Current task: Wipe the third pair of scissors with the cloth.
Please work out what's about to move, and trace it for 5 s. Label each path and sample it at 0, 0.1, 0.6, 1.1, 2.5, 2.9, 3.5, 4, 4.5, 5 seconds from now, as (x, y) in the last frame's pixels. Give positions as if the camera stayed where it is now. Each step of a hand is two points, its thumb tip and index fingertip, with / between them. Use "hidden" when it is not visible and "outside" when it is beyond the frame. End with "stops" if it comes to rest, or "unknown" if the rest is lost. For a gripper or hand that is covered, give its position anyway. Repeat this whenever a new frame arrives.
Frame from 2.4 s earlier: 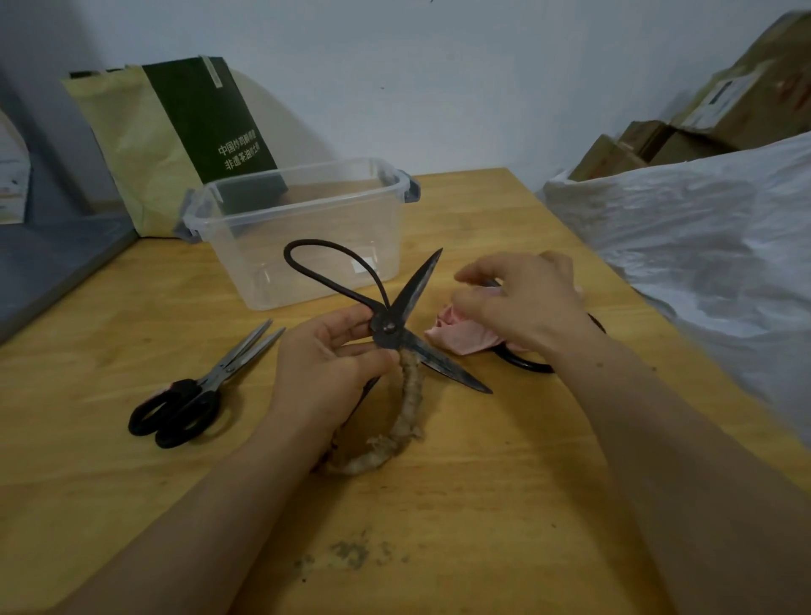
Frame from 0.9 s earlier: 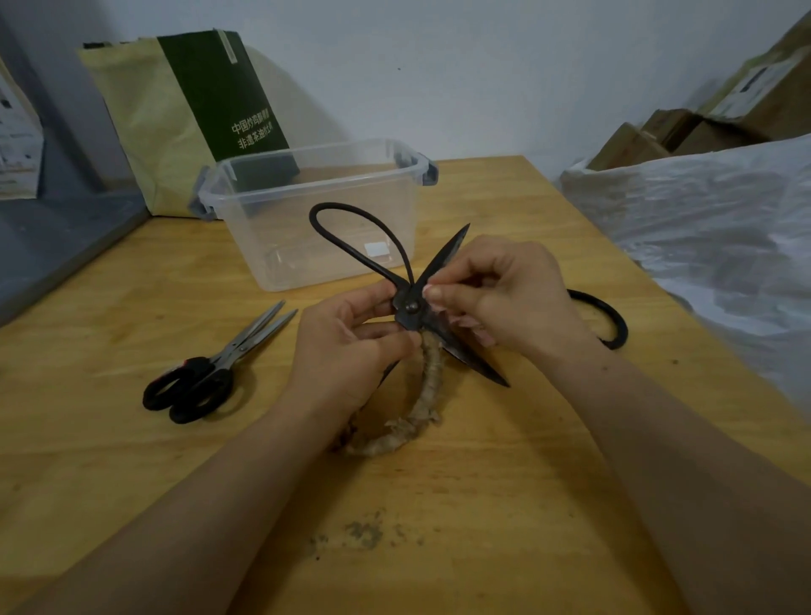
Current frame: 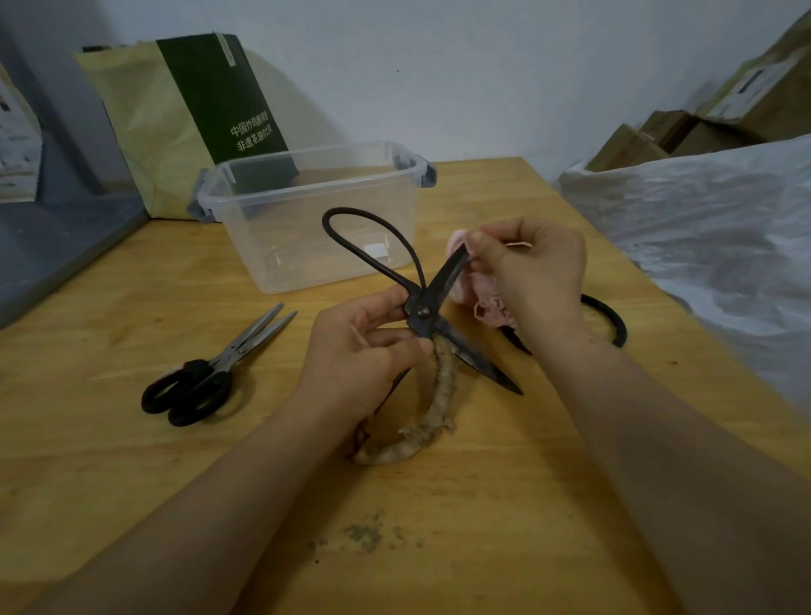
large iron scissors with a cloth-wrapped handle: (423, 312) (425, 314) (423, 315) (435, 321) (404, 321) (406, 327) (404, 317) (404, 318) (409, 315) (416, 310)
pink cloth: (482, 294) (477, 296) (470, 306) (520, 280) (423, 319) (415, 308) (450, 338) (434, 320) (438, 313) (450, 297)
left hand: (431, 351)/(422, 287) (431, 353)/(424, 291) (431, 354)/(434, 291) (440, 359)/(446, 305) (421, 350)/(411, 300) (422, 357)/(434, 305) (417, 351)/(416, 301) (416, 355)/(425, 302) (422, 351)/(428, 297) (426, 349)/(429, 288)
right hand: (472, 233)/(477, 236) (464, 240)/(471, 246) (454, 254)/(461, 259) (536, 222)/(543, 220) (404, 322)/(408, 326) (403, 308)/(394, 303) (410, 316)/(414, 314) (407, 311)/(406, 298) (415, 291)/(422, 287) (436, 261)/(442, 261)

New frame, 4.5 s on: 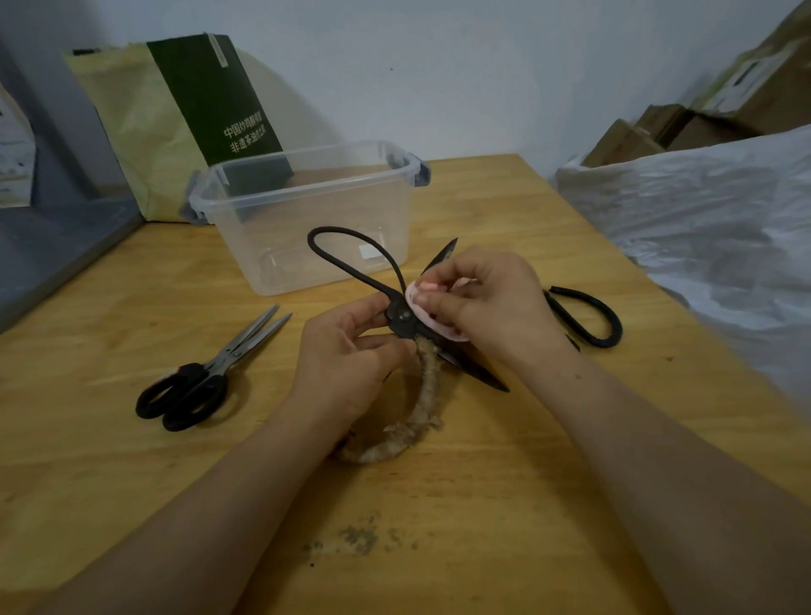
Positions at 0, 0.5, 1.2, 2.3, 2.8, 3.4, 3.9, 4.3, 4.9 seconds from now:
large iron scissors with a cloth-wrapped handle: (403, 316) (409, 310) (427, 319) (403, 302) (392, 303) (403, 299) (406, 298) (398, 298) (390, 292)
pink cloth: (432, 313) (443, 296) (504, 283) (451, 308) (418, 310) (435, 309) (439, 311) (431, 313) (447, 333)
left hand: (416, 351)/(421, 298) (420, 350)/(422, 288) (431, 357)/(430, 296) (412, 343)/(396, 277) (409, 337)/(388, 274) (415, 337)/(398, 266) (416, 332)/(402, 265) (408, 331)/(402, 274) (393, 323)/(382, 271)
right hand: (409, 291)/(415, 287) (429, 261)/(435, 260) (515, 222)/(521, 225) (432, 288)/(437, 278) (402, 320)/(399, 301) (431, 314)/(414, 293) (422, 299)/(422, 290) (423, 305)/(415, 303) (426, 321)/(420, 324)

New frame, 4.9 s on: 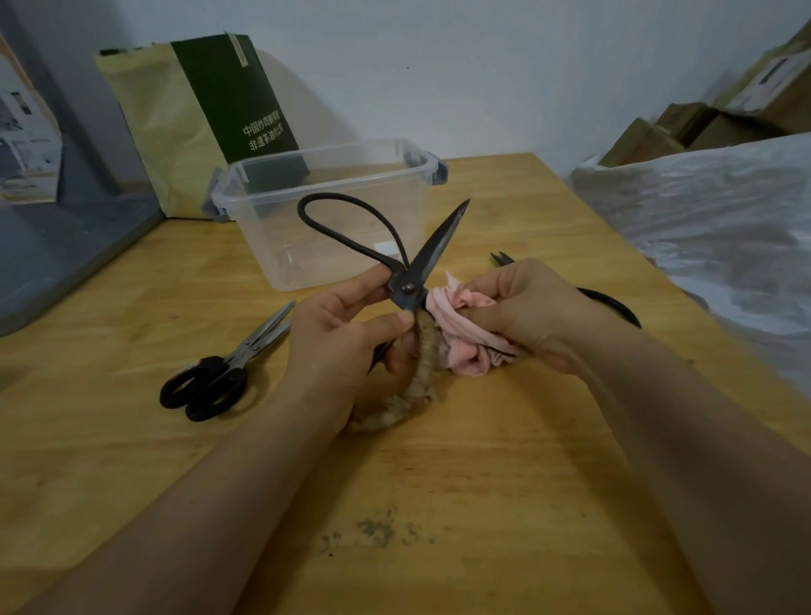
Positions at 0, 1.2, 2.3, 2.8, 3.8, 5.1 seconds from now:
large iron scissors with a cloth-wrapped handle: (408, 289) (292, 243) (375, 202) (377, 219) (383, 265) (415, 286)
pink cloth: (466, 330) (469, 330) (469, 330) (469, 330) (484, 280) (463, 326)
left hand: (411, 319)/(401, 268) (314, 261)/(284, 237) (394, 245)/(381, 213) (371, 259)/(402, 242) (415, 314)/(401, 288) (444, 335)/(433, 307)
right hand: (443, 318)/(437, 321) (381, 297)/(385, 277) (427, 255)/(417, 250) (451, 240)/(450, 205) (469, 286)/(456, 274) (425, 279)/(419, 262)

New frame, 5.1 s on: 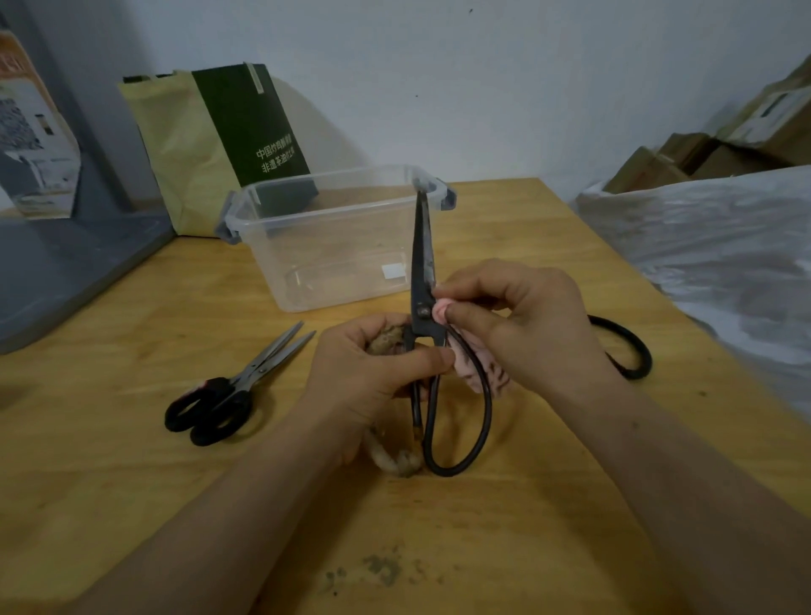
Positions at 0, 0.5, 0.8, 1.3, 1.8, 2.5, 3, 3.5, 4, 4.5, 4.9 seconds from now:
large iron scissors with a cloth-wrapped handle: (424, 313) (425, 321) (431, 325) (439, 321) (425, 324) (421, 323) (443, 298) (491, 299) (466, 313) (330, 233) (348, 202)
pink cloth: (474, 356) (467, 336) (471, 335) (482, 333) (484, 349) (463, 351) (467, 336) (496, 280) (534, 292) (452, 335) (517, 335)
left hand: (453, 363)/(442, 334) (458, 355)/(446, 323) (466, 354)/(455, 319) (475, 359)/(462, 330) (464, 356)/(454, 326) (460, 352)/(446, 326) (470, 356)/(458, 326) (497, 376)/(504, 350) (485, 383)/(481, 355) (400, 283)/(404, 275) (444, 265)/(446, 262)
right hand: (435, 305)/(429, 289) (422, 298)/(444, 292) (434, 305)/(451, 288) (449, 302)/(452, 286) (437, 293)/(436, 290) (429, 298)/(435, 297) (437, 287)/(453, 281) (492, 225)/(510, 231) (539, 222)/(530, 229) (425, 284)/(419, 329) (425, 274)/(418, 312)

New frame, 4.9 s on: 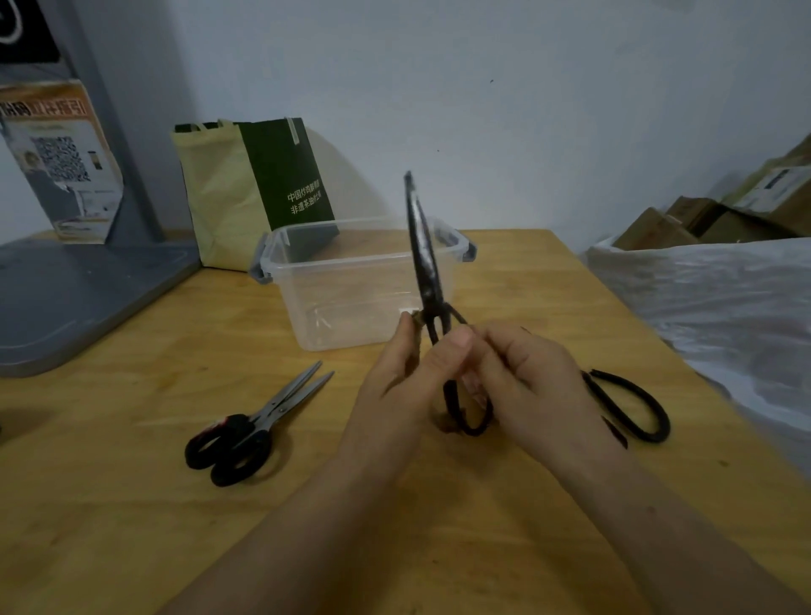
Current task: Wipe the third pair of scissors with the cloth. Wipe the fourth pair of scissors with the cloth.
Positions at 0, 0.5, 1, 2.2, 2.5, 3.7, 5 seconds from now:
large iron scissors with a cloth-wrapped handle: (433, 304) (377, 328) (396, 304) (267, 412) stops
black short-bladed scissors with big loop handles: (612, 399) (612, 399) (612, 399) (612, 399) (612, 399) (533, 272) (408, 340)
left hand: (475, 326)/(474, 320) (407, 364)/(432, 313) (412, 345)/(414, 312) (313, 386)/(306, 323) (481, 378)/(459, 331) (494, 328)/(510, 336) (427, 355)/(428, 344)
right hand: (454, 331)/(447, 368) (448, 362)/(451, 346) (460, 355)/(458, 388) (378, 386)/(369, 380) (634, 369)/(607, 348) (596, 279)/(561, 287) (468, 367)/(450, 350)

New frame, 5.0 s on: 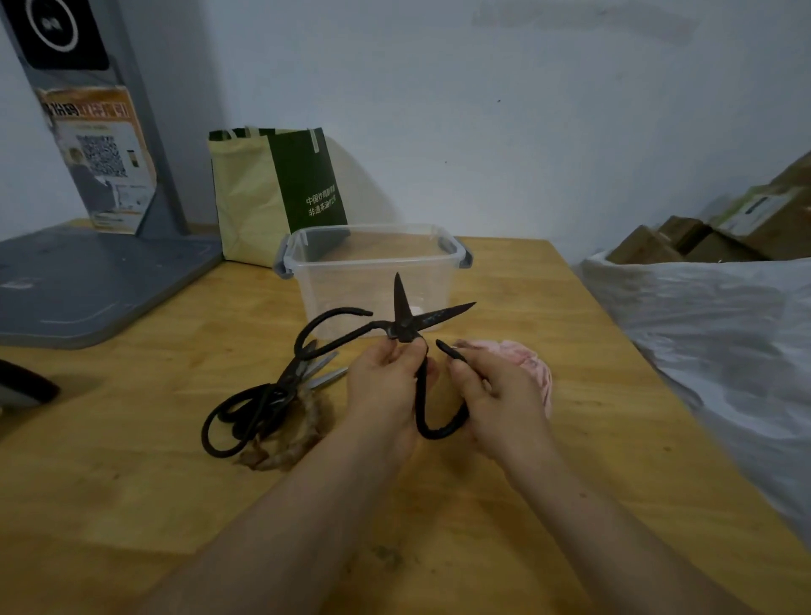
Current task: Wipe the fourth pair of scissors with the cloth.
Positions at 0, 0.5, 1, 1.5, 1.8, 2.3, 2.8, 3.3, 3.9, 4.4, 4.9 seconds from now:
pink cloth: (520, 365) (475, 369) (531, 327) (472, 350) (468, 352) (464, 346) (479, 353) (482, 347) (476, 348) (510, 375) (488, 380)
black short-bladed scissors with big loop handles: (405, 330) (408, 340) (431, 348) (443, 355) (441, 357) (445, 357) (449, 361) (455, 359) (448, 360) (455, 359) (447, 359)
left hand: (422, 346)/(424, 337) (418, 357)/(424, 343) (437, 363)/(446, 352) (451, 373)/(464, 355) (462, 386)/(473, 364) (466, 390)/(479, 356) (462, 385)/(470, 359) (470, 387)/(477, 356) (467, 385)/(475, 357) (463, 387)/(473, 366) (462, 389)/(468, 371)
right hand: (456, 357)/(442, 343) (461, 382)/(447, 376) (547, 275)/(546, 276) (452, 357)/(454, 322) (437, 364)/(444, 354) (445, 339)/(453, 338) (451, 342)/(464, 320) (454, 335)/(474, 337) (449, 345)/(458, 342) (492, 331)/(509, 317) (473, 382)/(469, 355)

